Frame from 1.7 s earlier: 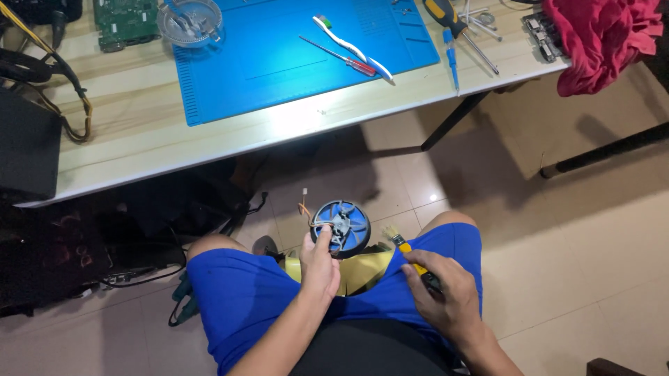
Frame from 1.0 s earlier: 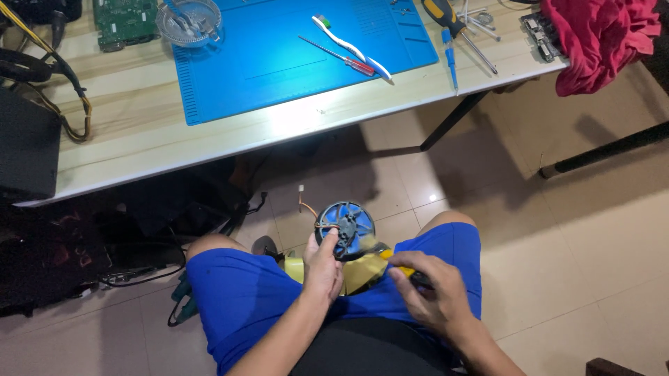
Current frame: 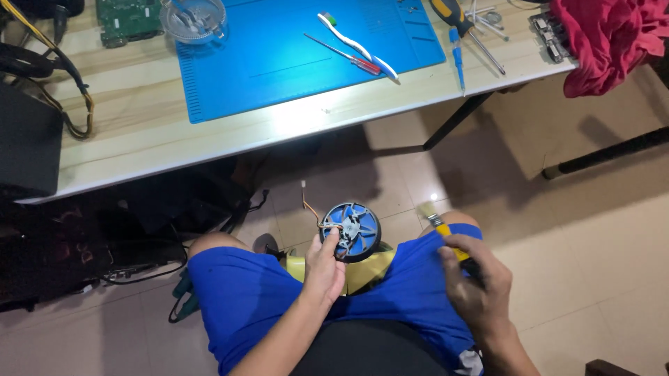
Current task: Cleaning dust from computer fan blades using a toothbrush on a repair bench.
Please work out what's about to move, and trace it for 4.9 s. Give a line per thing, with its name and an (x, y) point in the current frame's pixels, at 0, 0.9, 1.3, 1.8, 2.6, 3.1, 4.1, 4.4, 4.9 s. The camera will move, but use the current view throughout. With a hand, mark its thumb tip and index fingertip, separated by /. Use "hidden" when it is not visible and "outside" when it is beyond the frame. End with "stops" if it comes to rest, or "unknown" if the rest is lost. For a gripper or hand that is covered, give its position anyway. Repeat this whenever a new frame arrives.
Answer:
round black computer fan with blue blades: (350, 231) (376, 238) (384, 239) (375, 233) (373, 230) (374, 233) (365, 230) (361, 229) (356, 222)
yellow-handled paintbrush: (450, 237) (416, 231) (422, 225) (392, 276) (418, 261) (412, 262) (401, 239) (432, 240) (428, 246)
left hand: (334, 228)/(336, 225) (363, 239)/(363, 225) (367, 255)/(362, 234) (364, 248)/(366, 233) (356, 242)/(353, 226) (357, 243)/(354, 228) (355, 247)/(351, 231) (349, 242)/(345, 227) (339, 234)/(337, 221)
right hand: (446, 249)/(447, 242) (398, 241)/(406, 228) (416, 241)/(416, 225) (395, 295)/(384, 286) (419, 275)/(412, 269) (412, 272)/(408, 263) (399, 236)/(393, 239) (431, 233)/(428, 251) (436, 240)/(423, 247)

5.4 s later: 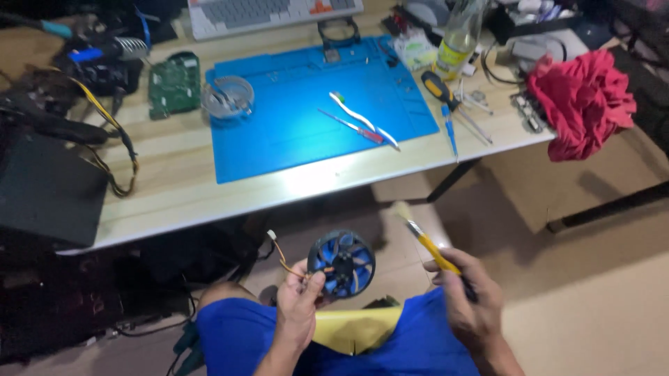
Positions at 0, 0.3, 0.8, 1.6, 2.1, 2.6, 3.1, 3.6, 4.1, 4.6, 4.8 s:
round black computer fan with blue blades: (342, 263) (339, 273) (335, 270) (339, 251) (350, 261) (360, 276) (360, 288) (360, 290) (359, 287) stops
yellow-handled paintbrush: (434, 251) (380, 177) (390, 110) (395, 119) stops
white toothbrush with green bristles: (364, 120) (364, 120) (364, 120) (407, 194) (407, 276) (402, 278) (398, 284) (395, 290) (397, 293) (414, 280) (406, 283)
left hand: (321, 275)/(317, 264) (317, 281)/(314, 272) (312, 278)/(317, 265) (319, 260)/(319, 251) (328, 262)/(331, 257) (341, 272)/(342, 273) (342, 280)/(342, 282) (343, 283)/(343, 283) (342, 281)/(343, 273) (339, 276)/(339, 274) (345, 277)/(344, 274)
right hand: (448, 272)/(444, 252) (392, 201)/(385, 185) (399, 137)/(393, 118) (442, 223)/(431, 210) (444, 301)/(429, 278) (438, 276)/(429, 271) (433, 278)/(422, 276) (427, 286)/(416, 282) (426, 295)/(411, 284) (453, 279)/(440, 274) (438, 282)/(431, 278)

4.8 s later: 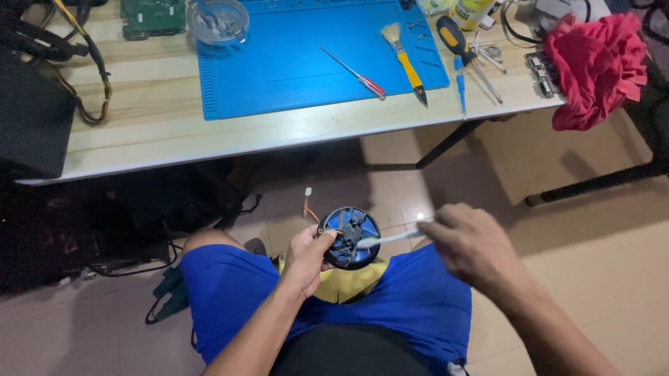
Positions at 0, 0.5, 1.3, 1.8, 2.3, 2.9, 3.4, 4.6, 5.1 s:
white toothbrush with green bristles: (402, 236) (393, 248) (392, 246) (393, 243) (407, 230) (422, 238) (415, 243) (396, 245) (389, 246)
right hand: (433, 238)/(426, 234) (421, 252)/(413, 249) (424, 250)/(412, 243) (430, 242)/(409, 235) (447, 228)/(426, 214) (451, 251)/(442, 239) (446, 256)/(437, 243) (427, 257)/(421, 251) (420, 240)/(403, 241)

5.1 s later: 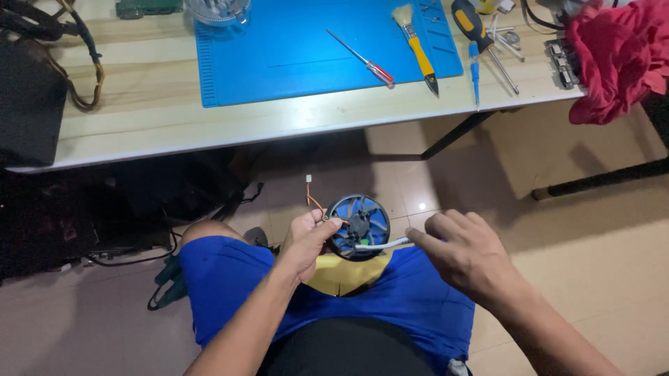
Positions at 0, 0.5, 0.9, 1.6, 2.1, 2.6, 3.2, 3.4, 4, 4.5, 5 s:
round black computer fan with blue blades: (358, 227) (351, 224) (351, 229) (353, 218) (355, 221) (345, 221) (348, 221) (351, 225) (358, 231) (351, 230) (347, 221)
white toothbrush with green bristles: (395, 243) (413, 233) (401, 239) (432, 229) (398, 248) (466, 221) (432, 240) (427, 241) (412, 233) (402, 234) (405, 235)
left hand: (342, 220)/(341, 214) (333, 217)/(330, 220) (334, 224)/(331, 226) (337, 217)/(339, 214) (338, 220)/(340, 211) (326, 219)/(325, 217) (329, 222)/(329, 221) (330, 222)/(331, 225) (345, 224)/(341, 228) (337, 224)/(333, 226) (330, 217)/(329, 212)
right hand: (427, 238)/(409, 237) (457, 231)/(437, 224) (436, 248)/(417, 229) (469, 242)/(460, 228) (418, 256)/(407, 246) (496, 240)/(494, 223) (461, 254)/(456, 244) (457, 254)/(452, 244) (451, 227)/(435, 227) (430, 238)/(420, 232) (434, 247)/(425, 231)

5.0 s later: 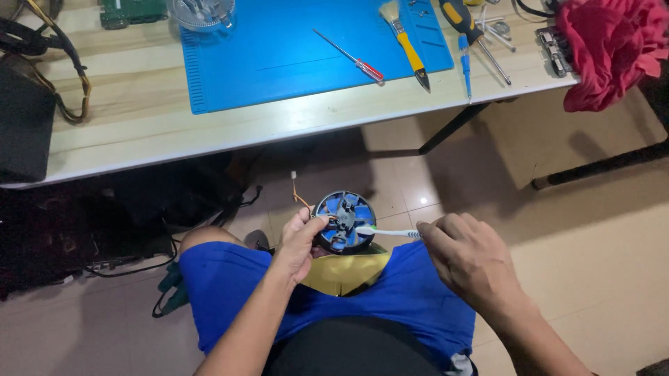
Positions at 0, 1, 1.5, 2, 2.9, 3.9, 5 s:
right hand: (431, 242)/(421, 226) (424, 230)/(423, 225) (424, 227)/(422, 224) (424, 225)/(416, 224) (428, 218)/(419, 214) (420, 226)/(419, 223) (428, 229)/(424, 225)

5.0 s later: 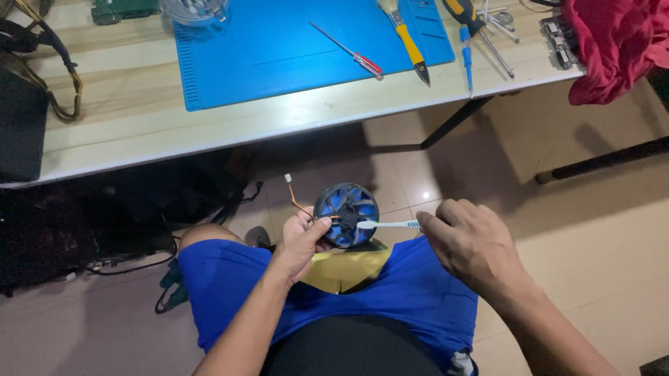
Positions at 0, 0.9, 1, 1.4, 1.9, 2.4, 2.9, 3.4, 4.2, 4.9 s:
round black computer fan with blue blades: (346, 215) (352, 218) (349, 217) (351, 219) (345, 221) (340, 224) (337, 225) (336, 230) (339, 225) (339, 220)
white toothbrush with green bristles: (401, 223) (391, 237) (394, 234) (390, 239) (385, 239) (394, 224) (382, 233) (391, 211) (385, 233) (428, 226)
left hand: (328, 219)/(328, 215) (335, 219)/(336, 212) (333, 219)/(333, 211) (334, 218)/(333, 209) (330, 218)/(331, 208) (326, 220)/(325, 217) (322, 220)/(320, 220) (322, 224)/(318, 227) (329, 219)/(328, 214) (324, 221)/(321, 209)
right hand: (428, 227)/(424, 222) (408, 238)/(406, 235) (416, 237)/(415, 233) (408, 240)/(407, 237) (411, 238)/(402, 232) (425, 222)/(415, 220) (409, 229)/(399, 225) (417, 206)/(413, 208) (410, 240)/(406, 234) (457, 235)/(451, 222)

